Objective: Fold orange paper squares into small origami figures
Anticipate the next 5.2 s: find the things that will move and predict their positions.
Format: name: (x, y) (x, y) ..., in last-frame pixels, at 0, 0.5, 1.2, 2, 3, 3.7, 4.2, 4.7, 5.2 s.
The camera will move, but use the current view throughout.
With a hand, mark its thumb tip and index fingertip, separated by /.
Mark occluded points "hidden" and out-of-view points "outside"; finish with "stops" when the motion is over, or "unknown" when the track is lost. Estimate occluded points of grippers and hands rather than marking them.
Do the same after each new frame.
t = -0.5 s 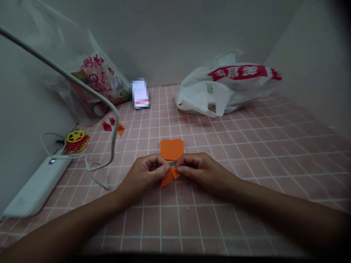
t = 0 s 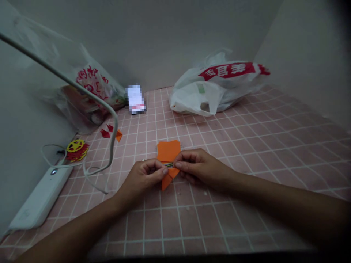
partly folded orange origami paper: (169, 177) (168, 173) (170, 179) (175, 176) (173, 173) (170, 167) stops
left hand: (170, 170)/(166, 177) (168, 167)/(164, 174) (171, 170)/(165, 178) (171, 170)/(167, 178) (170, 169)/(165, 175) (167, 162)/(164, 170) stops
right hand: (173, 164)/(179, 172) (175, 158)/(182, 168) (173, 166)/(185, 173) (171, 175)/(172, 180) (170, 171)/(173, 177) (171, 167)/(175, 174) (170, 169)/(173, 176) (172, 174)/(174, 176) (171, 177)/(174, 176)

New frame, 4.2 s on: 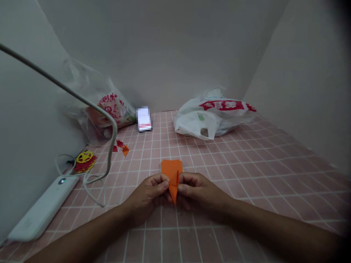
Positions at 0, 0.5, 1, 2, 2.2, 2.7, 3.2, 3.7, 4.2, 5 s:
right hand: (175, 186)/(176, 194) (176, 191)/(177, 194) (175, 193)/(177, 194) stops

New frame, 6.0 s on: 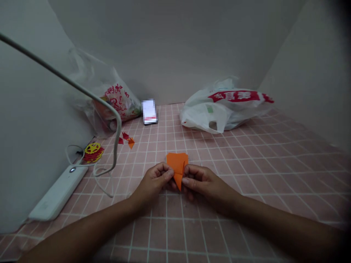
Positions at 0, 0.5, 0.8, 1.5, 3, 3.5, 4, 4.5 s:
partly folded orange origami paper: (178, 177) (178, 182) (180, 178) (178, 182) (179, 178) (170, 172) (171, 168) (174, 175)
left hand: (175, 170)/(172, 176) (177, 182)/(178, 184) (181, 183)/(178, 183) (178, 178)/(177, 186) (174, 184)/(174, 192) (167, 184)/(169, 188) (164, 166)/(167, 161) (171, 171)/(174, 167)
right hand: (179, 179)/(184, 184) (180, 185)/(184, 189) (180, 184)/(186, 188) (180, 184)/(185, 191) (184, 182)/(186, 183) (166, 177)/(169, 179) (172, 166)/(175, 172) (176, 170)/(176, 176)

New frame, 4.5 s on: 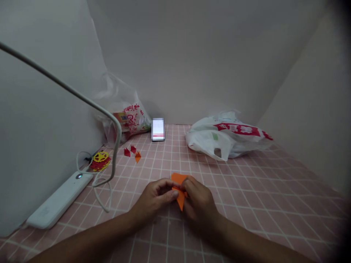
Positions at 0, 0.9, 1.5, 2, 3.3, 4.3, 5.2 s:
partly folded orange origami paper: (180, 197) (180, 198) (179, 200) (179, 201) (175, 182) (174, 187) (173, 193)
left hand: (179, 193)/(181, 188) (176, 190)/(175, 194) (178, 192)/(178, 196) (177, 193)/(175, 197) (171, 186)/(169, 187) (175, 190)/(170, 186) (173, 186)/(174, 186)
right hand: (183, 192)/(183, 199) (182, 199)/(178, 198) (181, 195)/(176, 202) (182, 196)/(176, 201) (179, 185)/(181, 185) (181, 186)/(179, 192) (179, 190)/(177, 198)

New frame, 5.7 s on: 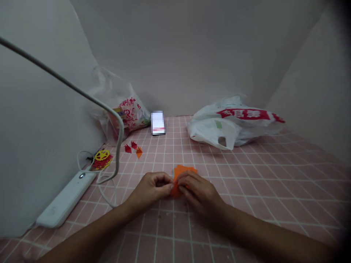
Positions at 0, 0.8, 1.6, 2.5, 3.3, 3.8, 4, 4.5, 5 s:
right hand: (181, 187)/(178, 193) (177, 193)/(171, 195) (181, 189)/(176, 192) (177, 185)/(180, 188) (180, 184)/(183, 188) (180, 186)/(182, 189) (179, 186)/(182, 190) (179, 188)/(182, 191) (178, 189)/(181, 193)

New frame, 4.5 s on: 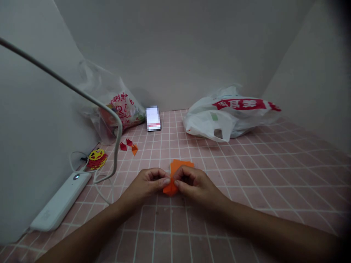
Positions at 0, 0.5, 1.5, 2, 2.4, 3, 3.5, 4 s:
partly folded orange origami paper: (171, 188) (170, 189) (170, 187) (170, 188) (172, 188) (170, 182) (170, 182) (172, 179)
left hand: (172, 180)/(170, 183) (172, 182)/(170, 186) (171, 181)/(170, 184) (170, 179)/(171, 185) (173, 182)/(171, 184) (168, 175)/(166, 178) (166, 175)/(166, 180) (175, 187)/(173, 176)

